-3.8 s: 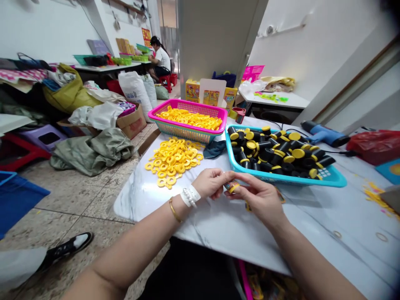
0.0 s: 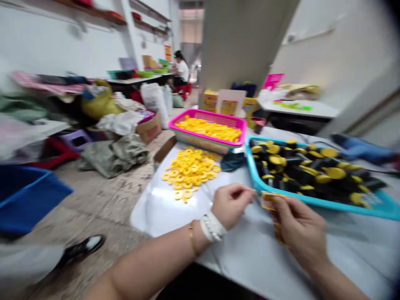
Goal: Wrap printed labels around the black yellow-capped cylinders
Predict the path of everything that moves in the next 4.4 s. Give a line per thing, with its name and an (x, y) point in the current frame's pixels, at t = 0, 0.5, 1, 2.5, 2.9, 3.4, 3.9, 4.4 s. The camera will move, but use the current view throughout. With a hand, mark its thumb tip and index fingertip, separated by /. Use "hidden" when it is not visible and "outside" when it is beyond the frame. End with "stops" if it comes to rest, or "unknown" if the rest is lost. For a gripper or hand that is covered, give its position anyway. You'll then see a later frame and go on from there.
yellow printed label sleeve: (270, 201) (271, 202) (269, 198) (266, 203) (265, 203) (260, 197) (248, 181) (251, 187)
left hand: (262, 193)/(263, 199) (270, 198)/(265, 201) (261, 190)/(252, 190) (271, 198)/(260, 203) (267, 194)/(260, 200) (266, 195)/(254, 197) (247, 178)/(245, 180) (248, 181)/(246, 184)
right hand: (277, 203)/(272, 202) (275, 203)/(270, 209) (271, 201)/(270, 208) (300, 177)/(300, 179) (290, 173)/(295, 178) (276, 179)/(274, 171) (273, 190)/(269, 180) (275, 195)/(265, 185)

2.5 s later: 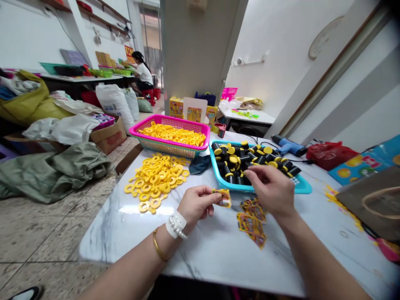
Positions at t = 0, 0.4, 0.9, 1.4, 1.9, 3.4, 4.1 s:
yellow printed label sleeve: (223, 197) (221, 198) (218, 193) (209, 180) (211, 186) (216, 186) (208, 185)
black yellow-capped cylinder: hidden hidden hidden (223, 181) (224, 185) (225, 187) (219, 190)
left hand: (225, 192)/(219, 198) (222, 190)/(218, 196) (222, 190)/(214, 194) (207, 178)/(206, 180) (208, 180)/(207, 183) (215, 182)/(211, 178) (220, 189)/(215, 184)
right hand: (245, 171)/(246, 172) (241, 169)/(245, 173) (232, 175)/(231, 168) (226, 185)/(224, 177) (228, 190)/(220, 182) (224, 192)/(222, 181) (225, 199)/(223, 182)

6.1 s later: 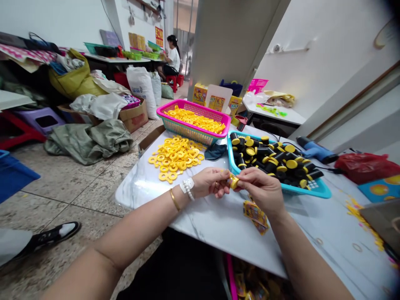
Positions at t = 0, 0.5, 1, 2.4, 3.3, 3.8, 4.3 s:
black yellow-capped cylinder: hidden hidden hidden (310, 177) (296, 222) (271, 236) (249, 243)
yellow printed label sleeve: hidden hidden hidden hidden hidden (261, 207) (235, 213)
yellow printed label sleeve: hidden hidden hidden hidden hidden (251, 216) (219, 222)
left hand: (234, 171)/(232, 183) (233, 168)/(230, 183) (233, 168)/(228, 185) (261, 183)/(249, 187) (253, 202)/(250, 203) (270, 211)/(253, 203) (235, 221)/(225, 223)
right hand: (239, 183)/(240, 181) (233, 184)/(234, 177) (230, 190)/(230, 188) (298, 176)/(301, 177) (301, 213)/(289, 210) (263, 216)/(262, 226) (238, 231)/(234, 232)

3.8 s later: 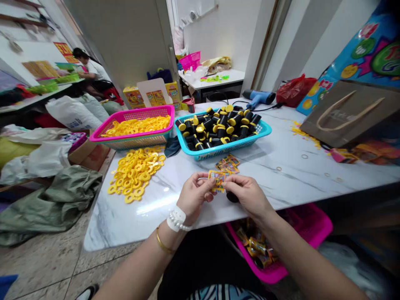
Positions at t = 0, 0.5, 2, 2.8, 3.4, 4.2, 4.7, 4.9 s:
black yellow-capped cylinder: (233, 196) (219, 213) hidden (284, 232) (271, 247) (283, 238) (272, 247) (267, 250)
yellow printed label sleeve: (217, 178) (199, 196) (220, 257) (220, 255) (218, 260) (214, 256) (225, 260) (226, 258)
yellow printed label sleeve: (218, 187) (194, 208) (191, 191) stops
left hand: (220, 178)/(212, 177) (200, 203)/(195, 209) (227, 264)/(217, 267) (224, 263)/(216, 267) (221, 268)/(215, 273) (217, 265)/(211, 268) (229, 267)/(222, 268) (230, 267)/(223, 266)
right hand: (221, 184)/(225, 192) (205, 210)/(204, 212) (266, 219)/(259, 212) (269, 230)/(268, 229) (256, 246)/(250, 243) (270, 236)/(267, 237) unknown

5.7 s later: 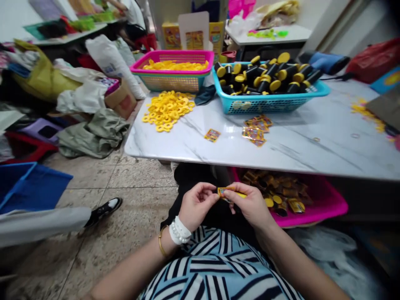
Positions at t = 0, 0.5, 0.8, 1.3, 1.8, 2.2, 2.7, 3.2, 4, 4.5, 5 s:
black yellow-capped cylinder: (241, 196) (233, 190) (233, 189) (230, 191) (237, 195) (232, 194) (219, 195) (224, 187) (221, 191) (222, 192) (223, 187)
yellow printed label sleeve: (224, 193) (217, 187) (217, 187) (219, 206) (221, 200) (218, 191) (206, 192) (209, 188) stops
left hand: (220, 195)/(216, 192) (216, 191)/(217, 194) (218, 197)/(215, 197) (220, 205)/(217, 202) (219, 203)/(215, 204) (209, 191)/(210, 195) (204, 188)/(202, 193) (208, 185)/(204, 187) (207, 185)/(205, 187) (210, 186)/(208, 188) (210, 185)/(208, 187)
right hand: (223, 192)/(222, 195) (218, 184)/(219, 195) (217, 183)/(215, 193) (217, 199)/(221, 202) (220, 200)/(220, 199) (217, 189)/(219, 201) (214, 201)/(211, 190) (223, 188)/(222, 179) (219, 195)/(217, 185) (221, 196)/(217, 187) (224, 192)/(221, 182)

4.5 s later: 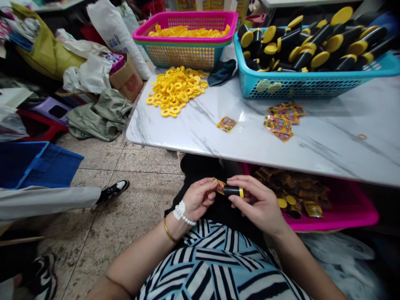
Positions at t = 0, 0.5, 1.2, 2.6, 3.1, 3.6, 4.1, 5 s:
black yellow-capped cylinder: (234, 191) (235, 185) (232, 193) (229, 187) (232, 190) (240, 187) (268, 90) (292, 149)
yellow printed label sleeve: (220, 187) (220, 184) (219, 186) (226, 185) (230, 190) (236, 185) (264, 90) (290, 148)
left hand: (220, 182)/(217, 184) (220, 181)/(217, 183) (226, 193)/(224, 183) (235, 189)/(234, 184) (236, 199)/(236, 187) (242, 185)/(237, 182) (280, 73)/(266, 93) (265, 103)/(255, 111)
right hand: (233, 195)/(229, 185) (236, 190)/(233, 179) (231, 204)/(233, 189) (230, 196)/(236, 185) (238, 198)/(240, 190) (247, 197)/(250, 187) (276, 92)/(271, 91) (300, 154)/(292, 148)

